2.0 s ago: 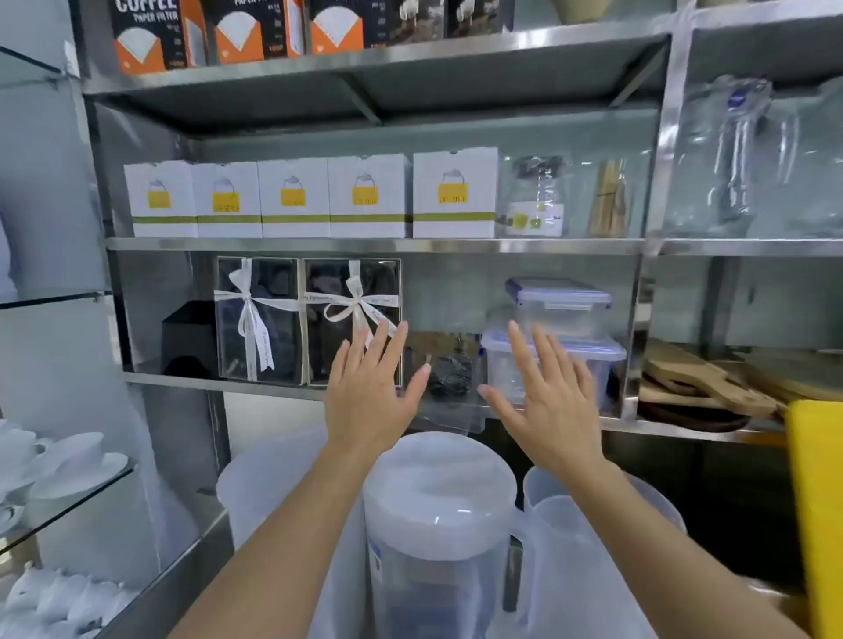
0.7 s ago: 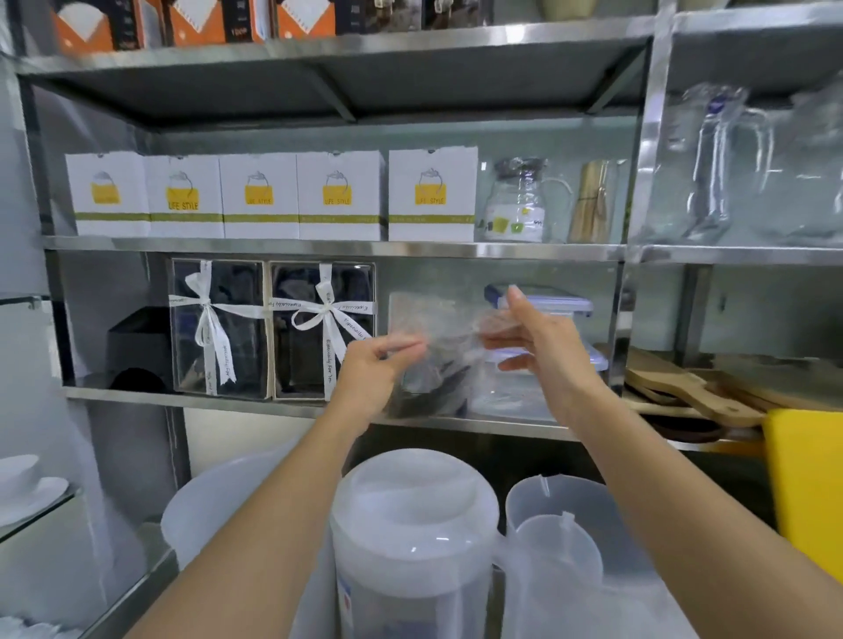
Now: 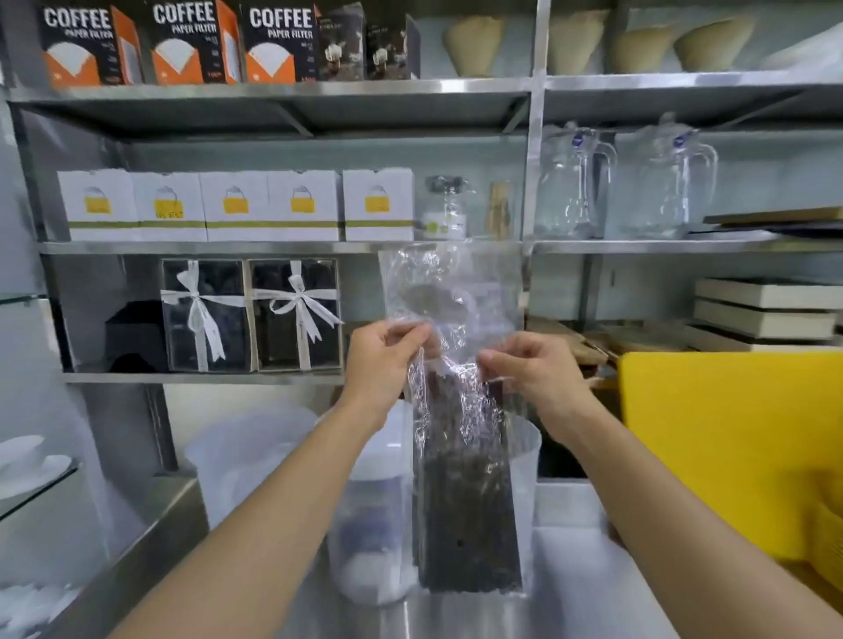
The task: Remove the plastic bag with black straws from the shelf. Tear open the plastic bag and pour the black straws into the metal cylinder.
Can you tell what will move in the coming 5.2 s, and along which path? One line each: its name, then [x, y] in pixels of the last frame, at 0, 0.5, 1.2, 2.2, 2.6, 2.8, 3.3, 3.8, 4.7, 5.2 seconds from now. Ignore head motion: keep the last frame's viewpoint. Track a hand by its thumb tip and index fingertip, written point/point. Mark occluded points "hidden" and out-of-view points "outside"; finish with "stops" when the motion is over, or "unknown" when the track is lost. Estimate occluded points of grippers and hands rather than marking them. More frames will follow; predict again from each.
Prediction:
clear plastic bag: [458, 395] [557, 475] [764, 564] [818, 474] [695, 513] [698, 532] [759, 451] [832, 521] [810, 529] [824, 525]
bunch of black straws: [466, 481] [565, 590] outside outside outside outside outside outside outside outside
left hand: [430, 329]/[435, 329] [530, 428]/[495, 431] [717, 504]/[717, 513] [694, 352]/[710, 363] [771, 356]/[799, 376] unknown
right hand: [478, 355]/[480, 361] [563, 441]/[578, 455] [795, 515]/outside outside outside outside/[812, 467] outside outside outside outside

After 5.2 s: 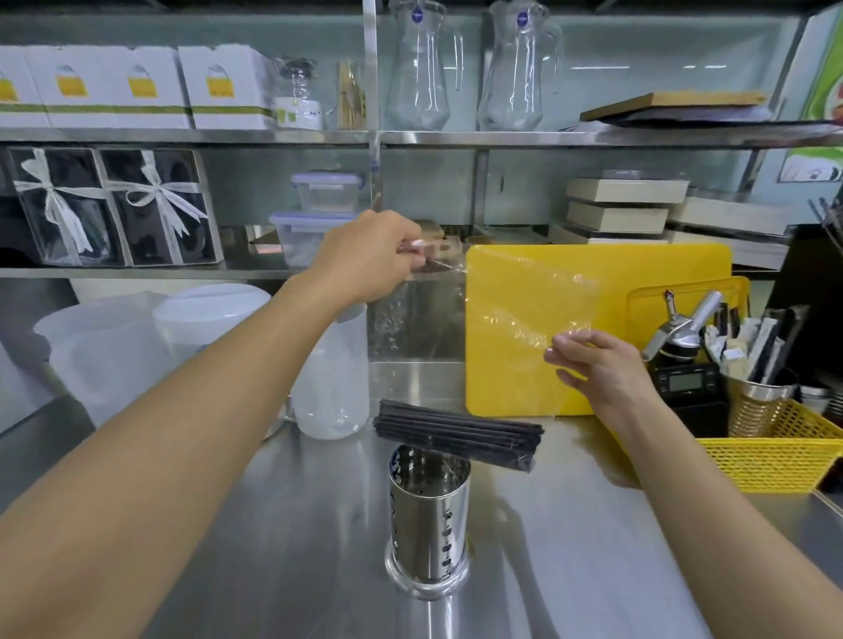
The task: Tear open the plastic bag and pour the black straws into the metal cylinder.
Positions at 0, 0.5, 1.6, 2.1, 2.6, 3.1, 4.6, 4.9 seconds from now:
clear plastic bag: [474, 343] [457, 332] [486, 372] [526, 340] [523, 367] [508, 369] [566, 375] [537, 359]
bunch of black straws: [458, 435] [429, 404] [495, 454] [548, 415] [571, 453] [564, 461] [557, 468] [546, 456]
left hand: [424, 250]/[412, 262] [410, 240]/[412, 242] [381, 340]/[354, 270] [390, 322]/[393, 320] [406, 362]/[406, 359] [324, 297]/[324, 283] [506, 325]/[505, 316] [447, 316]/[448, 320]
right hand: [550, 338]/[561, 339] [548, 316]/[557, 317] [588, 354]/[594, 356] [640, 292]/[648, 293] [656, 319]/[669, 319] [650, 324]/[659, 325] [683, 462]/[680, 458] [671, 439]/[668, 433]

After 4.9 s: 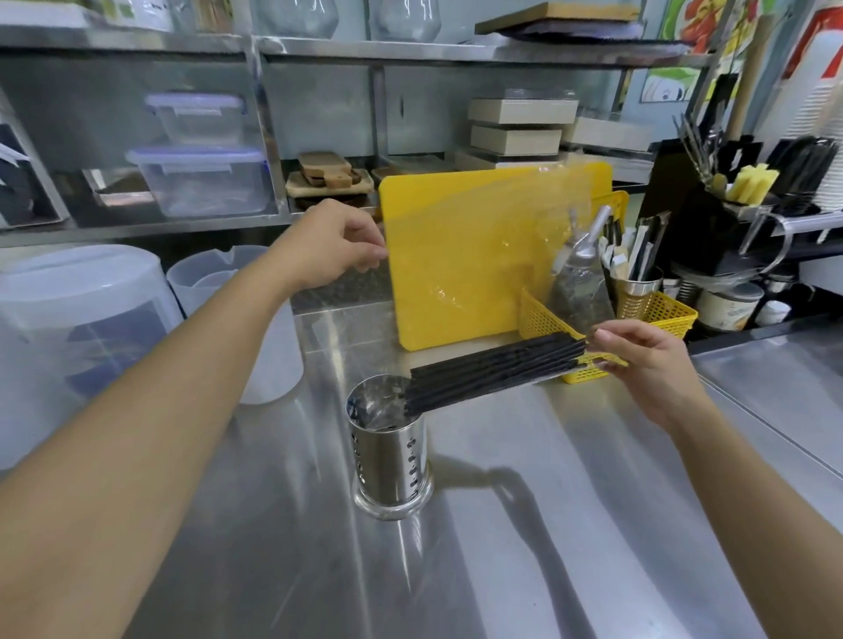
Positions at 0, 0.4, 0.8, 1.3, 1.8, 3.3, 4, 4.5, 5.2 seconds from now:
clear plastic bag: [481, 283] [455, 274] [447, 252] [412, 250] [368, 247] [338, 217] [346, 202] [342, 209] [339, 215]
bunch of black straws: [493, 372] [457, 367] [449, 367] [419, 379] [404, 382] [383, 397] stops
left hand: [388, 252]/[391, 256] [356, 257]/[358, 260] [336, 271]/[336, 276] [301, 301]/[307, 306] [279, 311]/[287, 313] [248, 283]/[258, 280] [236, 259]/[245, 256] [236, 272]/[242, 267] [230, 279]/[238, 273]
right hand: [594, 336]/[592, 331] [584, 303]/[581, 299] [574, 277]/[574, 273] [537, 245]/[551, 224] [497, 232]/[492, 235] [446, 170]/[446, 178] [454, 132]/[454, 148] [413, 249]/[432, 212] [413, 323]/[412, 314]

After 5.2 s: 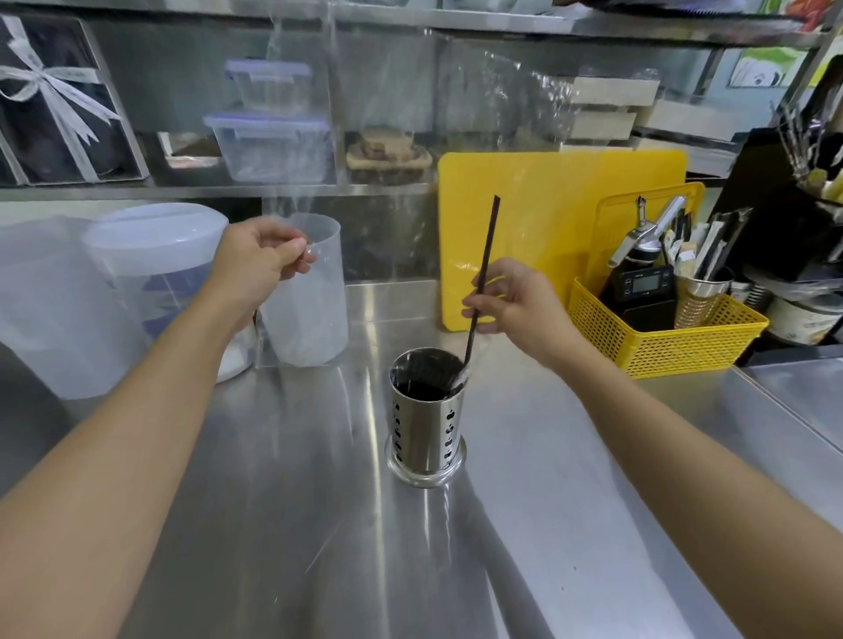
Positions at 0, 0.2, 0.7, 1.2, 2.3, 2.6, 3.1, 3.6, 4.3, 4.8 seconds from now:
clear plastic bag: [408, 184] [412, 174] [425, 187] [425, 191] [428, 219] [412, 201] [420, 200] [419, 179] [441, 162] [456, 165]
left hand: [299, 240]/[308, 235] [302, 234]/[309, 230] [309, 258]/[317, 254] [314, 263]/[318, 258] [322, 289]/[321, 286] [316, 266]/[324, 267] [317, 274]/[325, 271] [308, 244]/[318, 243] [306, 208]/[316, 204] [327, 200]/[334, 196]
right hand: [470, 300]/[470, 290] [475, 278]/[486, 267] [462, 309]/[481, 309] [472, 277]/[472, 273] [471, 274]/[471, 276] [470, 276]/[478, 274] [488, 263]/[490, 249] [509, 227]/[506, 227] [517, 220]/[514, 224] [525, 212]/[522, 213]

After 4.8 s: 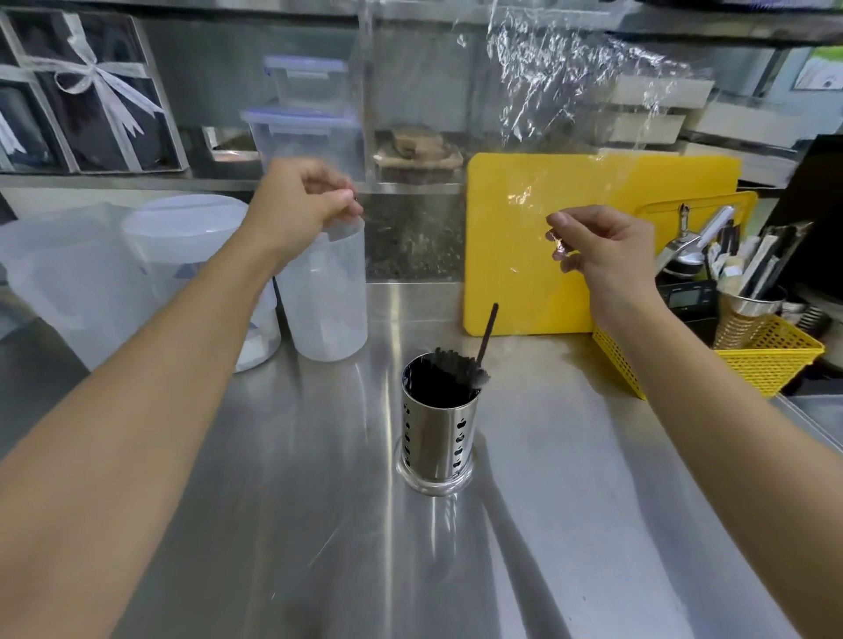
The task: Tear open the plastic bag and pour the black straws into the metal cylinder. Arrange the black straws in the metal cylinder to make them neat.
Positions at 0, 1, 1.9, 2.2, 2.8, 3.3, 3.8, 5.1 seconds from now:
clear plastic bag: [481, 165] [632, 186] [606, 538] [631, 508] stops
left hand: [348, 196]/[354, 193] [497, 206]/[503, 203] [551, 489]/[538, 491] [549, 473]/[524, 461] [456, 361]/[465, 370] [443, 376]/[444, 369] [461, 376]/[456, 356] [452, 342]/[454, 332]
right hand: [552, 216]/[549, 217] [766, 191]/[763, 202] [690, 472]/[696, 463] [676, 430]/[687, 421] [527, 378]/[524, 377] [488, 384]/[492, 375] [474, 362]/[482, 349] [471, 333]/[470, 337]

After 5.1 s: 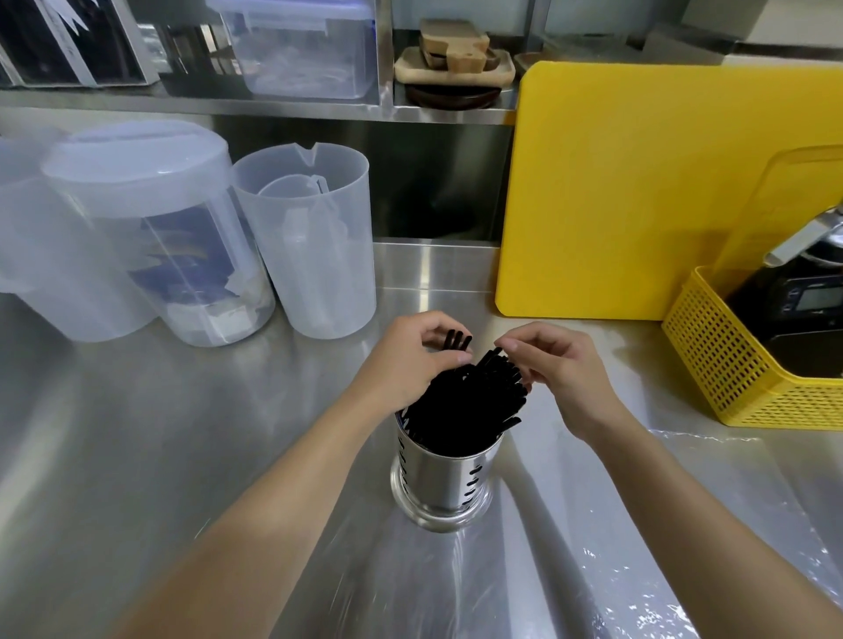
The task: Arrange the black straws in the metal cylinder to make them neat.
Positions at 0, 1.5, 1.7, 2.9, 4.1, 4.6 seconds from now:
left hand: [472, 354]/[475, 341] [486, 358]/[486, 329] [475, 352]/[475, 329] [478, 323]/[471, 314] [460, 339]/[463, 334] [457, 333]/[459, 319]
right hand: [501, 342]/[497, 349] [511, 367]/[500, 352] [496, 351]/[488, 337] [446, 342]/[452, 341] [466, 326]/[470, 322] [463, 327]/[467, 326]

